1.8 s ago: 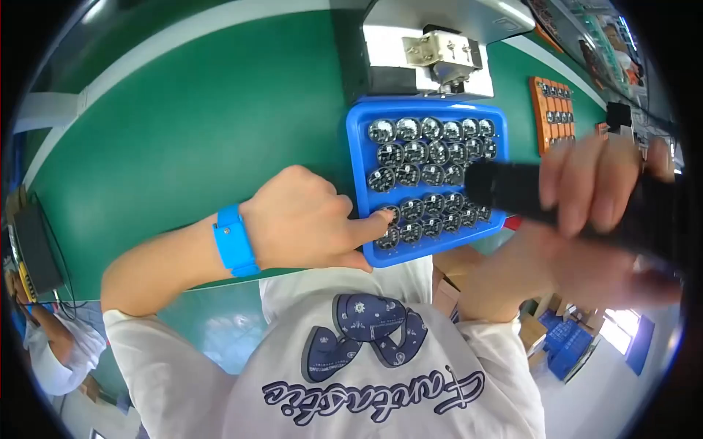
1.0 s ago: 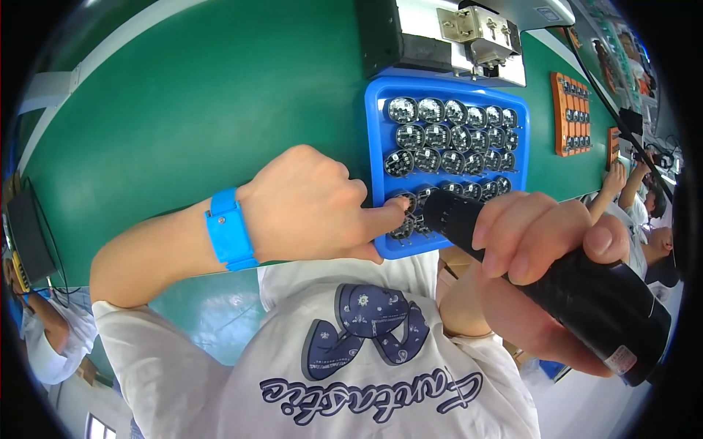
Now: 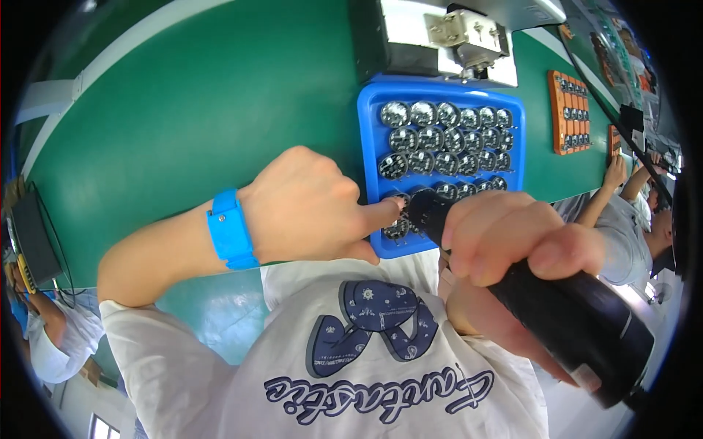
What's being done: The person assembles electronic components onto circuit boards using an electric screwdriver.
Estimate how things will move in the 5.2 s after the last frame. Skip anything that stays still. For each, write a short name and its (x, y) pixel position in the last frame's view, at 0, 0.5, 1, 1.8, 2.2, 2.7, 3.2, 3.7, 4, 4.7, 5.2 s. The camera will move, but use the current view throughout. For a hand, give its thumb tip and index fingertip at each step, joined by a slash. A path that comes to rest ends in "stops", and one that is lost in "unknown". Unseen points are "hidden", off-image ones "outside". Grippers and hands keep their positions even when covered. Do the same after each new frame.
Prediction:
black electric screwdriver: (536, 285) (628, 83) (552, 303) (517, 297) (497, 312) (617, 137) (605, 237) (567, 268) (561, 262) (552, 263) (587, 265)
left hand: (359, 260)/(379, 208) (359, 255)/(382, 209) (355, 248)/(370, 209) (355, 248)/(363, 211) (356, 248)/(362, 208) (355, 257)/(377, 209) (359, 252)/(381, 204) (354, 250)/(378, 204) (354, 251)/(379, 203) (383, 256)/(390, 189) (388, 256)/(394, 188)

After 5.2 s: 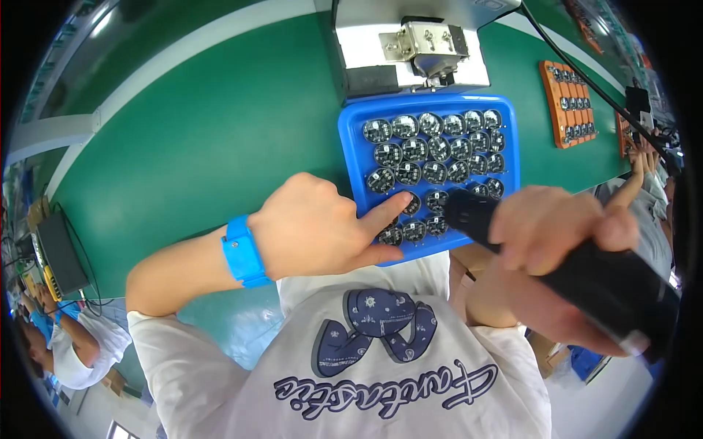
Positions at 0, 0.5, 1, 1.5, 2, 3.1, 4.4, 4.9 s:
black electric screwdriver: (571, 263) (606, 222) (612, 181) (606, 38) (566, 288) (508, 304) (581, 252) (576, 250)
left hand: (386, 263)/(390, 197) (399, 254)/(404, 198) (399, 252)/(393, 191) (402, 246)/(392, 200) (380, 235)/(404, 205) (376, 225)/(381, 215) (409, 248)/(408, 204) (417, 253)/(415, 196)
right hand: (608, 363)/(626, 229) (641, 346)/(662, 183) (650, 341)/(671, 195) unknown

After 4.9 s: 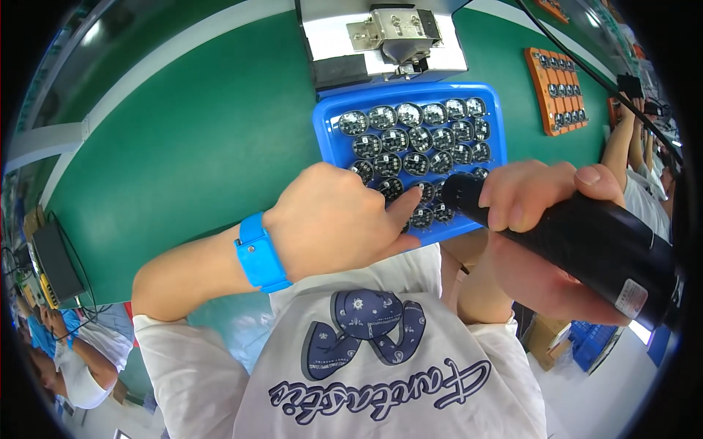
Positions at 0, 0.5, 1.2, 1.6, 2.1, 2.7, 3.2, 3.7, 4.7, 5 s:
black electric screwdriver: (569, 239) (560, 220) (577, 29) (637, 233) (580, 273) (575, 279) (556, 273) (548, 261) (614, 50) (629, 77)
left hand: (403, 250)/(400, 192) (405, 244)/(393, 197) (414, 231)/(387, 197) (409, 238)/(392, 206) (384, 213)/(392, 190) (388, 225)/(398, 203) (384, 209)/(403, 195) (387, 210)/(408, 195) (397, 211)/(382, 204) (397, 219)/(394, 195)
right hand: (619, 341)/(593, 143) (614, 334)/(572, 165) unknown

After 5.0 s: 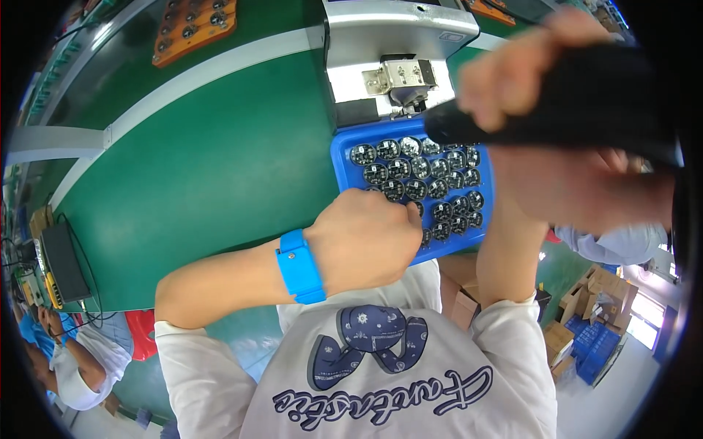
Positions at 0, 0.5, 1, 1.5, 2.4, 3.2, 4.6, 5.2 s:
black electric screwdriver: (560, 108) (519, 37) (572, 239) (554, 228) (568, 212) (585, 240) (538, 269) (551, 72)
left hand: (398, 238)/(396, 218) (407, 245)/(398, 229) (411, 263)/(426, 250) (404, 253)/(419, 241) (414, 249)/(429, 227) (415, 251)/(433, 231) (401, 235)/(439, 214) (412, 244)/(433, 225)

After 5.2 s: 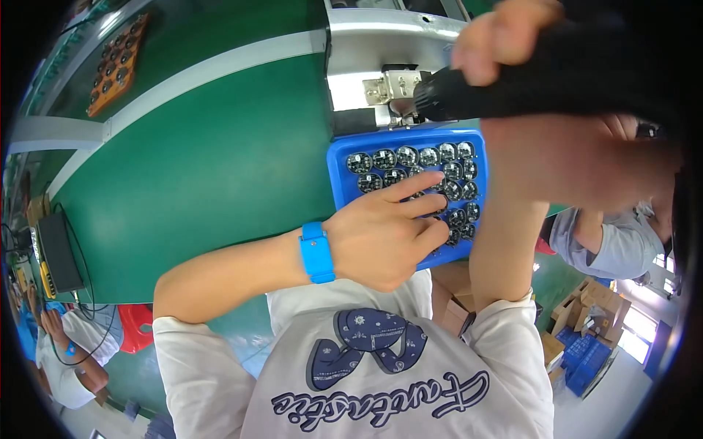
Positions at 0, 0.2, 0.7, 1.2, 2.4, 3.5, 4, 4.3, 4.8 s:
black electric screwdriver: (549, 82) (551, 109) (531, 53) (581, 243) (564, 230) (551, 239) (529, 61) (577, 159) (562, 262)
left hand: (405, 248)/(427, 231) (417, 254)/(427, 235) (403, 249)/(432, 232) (408, 249)/(437, 235) (418, 257)/(438, 227) (418, 258)/(433, 230) (429, 254)/(430, 240) (432, 257)/(432, 242) (425, 241)/(441, 215)
right hand: (667, 233)/(567, 22) (669, 234)/(529, 20) unknown

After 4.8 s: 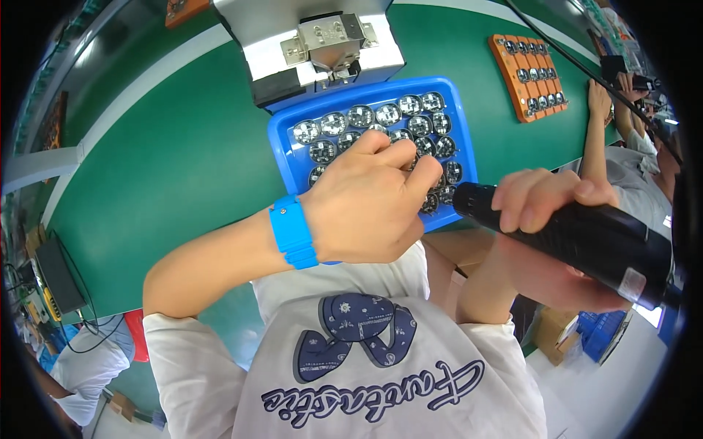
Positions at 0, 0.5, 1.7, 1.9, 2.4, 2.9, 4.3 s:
black electric screwdriver: (569, 233) (552, 223) outside (600, 125) (587, 191) (574, 172) hidden
left hand: (404, 213)/(419, 182) (408, 219)/(416, 187) (419, 218)/(421, 199) (413, 217)/(415, 201) (409, 232)/(440, 216) (427, 227)/(439, 204) (439, 226)/(452, 195)
right hand: (624, 326)/(594, 178) (603, 313)/(554, 167) unknown

